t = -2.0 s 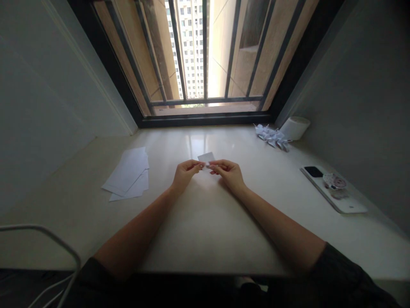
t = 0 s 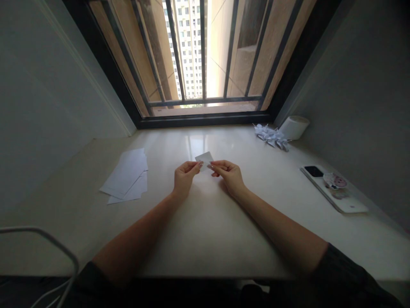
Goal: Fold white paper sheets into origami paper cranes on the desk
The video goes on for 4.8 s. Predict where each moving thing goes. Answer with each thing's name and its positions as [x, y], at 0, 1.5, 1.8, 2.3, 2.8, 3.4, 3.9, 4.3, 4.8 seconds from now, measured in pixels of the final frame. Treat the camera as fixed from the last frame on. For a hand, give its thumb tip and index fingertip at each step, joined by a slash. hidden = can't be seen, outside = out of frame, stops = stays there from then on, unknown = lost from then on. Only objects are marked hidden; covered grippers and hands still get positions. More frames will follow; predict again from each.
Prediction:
small folded white paper: [204, 160] [206, 161] [205, 161] [204, 162] [206, 162] [204, 163] [204, 165] [203, 171] [202, 165]
left hand: [202, 164]/[201, 165] [203, 164]/[195, 158] [208, 169]/[205, 163] [208, 169]/[207, 169] [206, 168]/[209, 171] [203, 165]/[206, 170] [201, 164]/[200, 174] [200, 163]/[199, 175] [202, 165]/[197, 154]

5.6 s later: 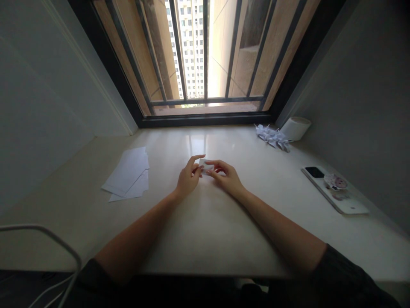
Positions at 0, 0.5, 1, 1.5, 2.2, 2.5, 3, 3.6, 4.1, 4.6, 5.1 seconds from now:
small folded white paper: [207, 168] [210, 163] [209, 163] [210, 160] [210, 160] [210, 160] [210, 160] [209, 160] [211, 161] stops
left hand: [205, 168]/[205, 157] [210, 171]/[211, 164] [206, 166]/[205, 161] [207, 167]/[206, 161] [206, 167]/[205, 161] [206, 167]/[205, 161] [209, 169]/[206, 164] [208, 167]/[208, 170] [209, 167]/[212, 171] stops
right hand: [208, 172]/[206, 165] [215, 164]/[215, 170] [211, 169]/[211, 165] [214, 166]/[213, 165] [213, 166]/[214, 165] [214, 165]/[217, 165] [214, 165]/[222, 168] [214, 166]/[221, 166] [216, 163]/[222, 163] [212, 168]/[217, 160] [211, 170]/[219, 161]

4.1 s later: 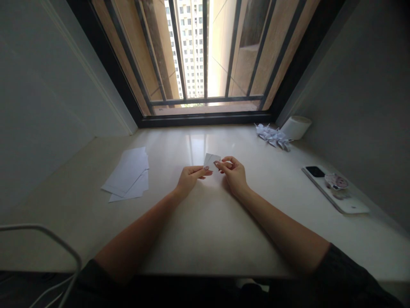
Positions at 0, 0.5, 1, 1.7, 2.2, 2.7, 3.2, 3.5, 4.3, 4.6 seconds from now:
left hand: [209, 167]/[212, 171] [209, 167]/[209, 172] [209, 168]/[210, 173] [205, 165]/[206, 168] [206, 167]/[205, 157] [206, 167]/[206, 160] stops
right hand: [217, 163]/[222, 163] [212, 167]/[217, 159] [212, 170]/[219, 161] [217, 163]/[217, 155] [212, 168]/[211, 160] [211, 169]/[211, 163] [213, 166]/[212, 165] stops

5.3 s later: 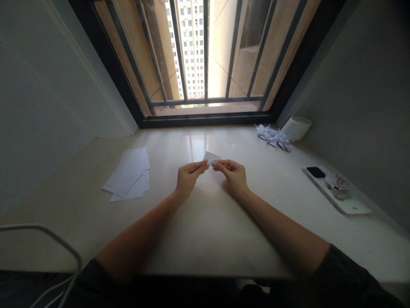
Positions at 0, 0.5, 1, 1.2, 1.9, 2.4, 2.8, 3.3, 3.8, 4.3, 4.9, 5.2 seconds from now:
left hand: [208, 167]/[206, 161] [207, 167]/[201, 158] [210, 169]/[204, 162] [210, 169]/[203, 163] [210, 168]/[208, 161] [209, 167]/[207, 161] [209, 168]/[208, 161] [205, 166]/[200, 155] [210, 169]/[208, 161] [206, 165]/[203, 165] stops
right hand: [216, 165]/[217, 163] [217, 164]/[226, 166] [214, 166]/[226, 169] [214, 165]/[225, 169] [213, 168]/[221, 162] [217, 164]/[222, 162] [220, 165]/[215, 165] [207, 176]/[209, 167] [213, 167]/[212, 163] stops

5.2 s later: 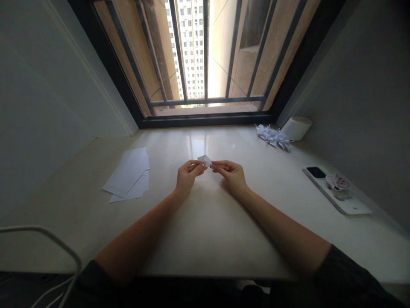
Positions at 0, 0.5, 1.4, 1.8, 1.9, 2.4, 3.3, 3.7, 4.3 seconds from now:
left hand: [205, 165]/[203, 164] [207, 166]/[201, 167] [211, 167]/[210, 169] stops

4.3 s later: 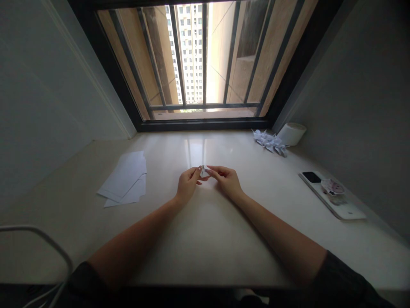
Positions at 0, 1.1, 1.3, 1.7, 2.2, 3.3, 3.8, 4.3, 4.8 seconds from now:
left hand: [203, 167]/[207, 174] [194, 164]/[200, 162] [202, 168]/[202, 160] [207, 173]/[202, 160] [206, 171]/[204, 165] [215, 182]/[212, 179] [208, 175]/[208, 174] [207, 174]/[207, 173] [206, 173]/[208, 169]
right hand: [209, 171]/[207, 168] [208, 176]/[204, 171] [210, 172]/[208, 171] [208, 174]/[209, 174] [210, 172]/[210, 171] [215, 177]/[205, 169] [217, 170]/[211, 166] [216, 169]/[217, 165] [212, 171]/[209, 165]

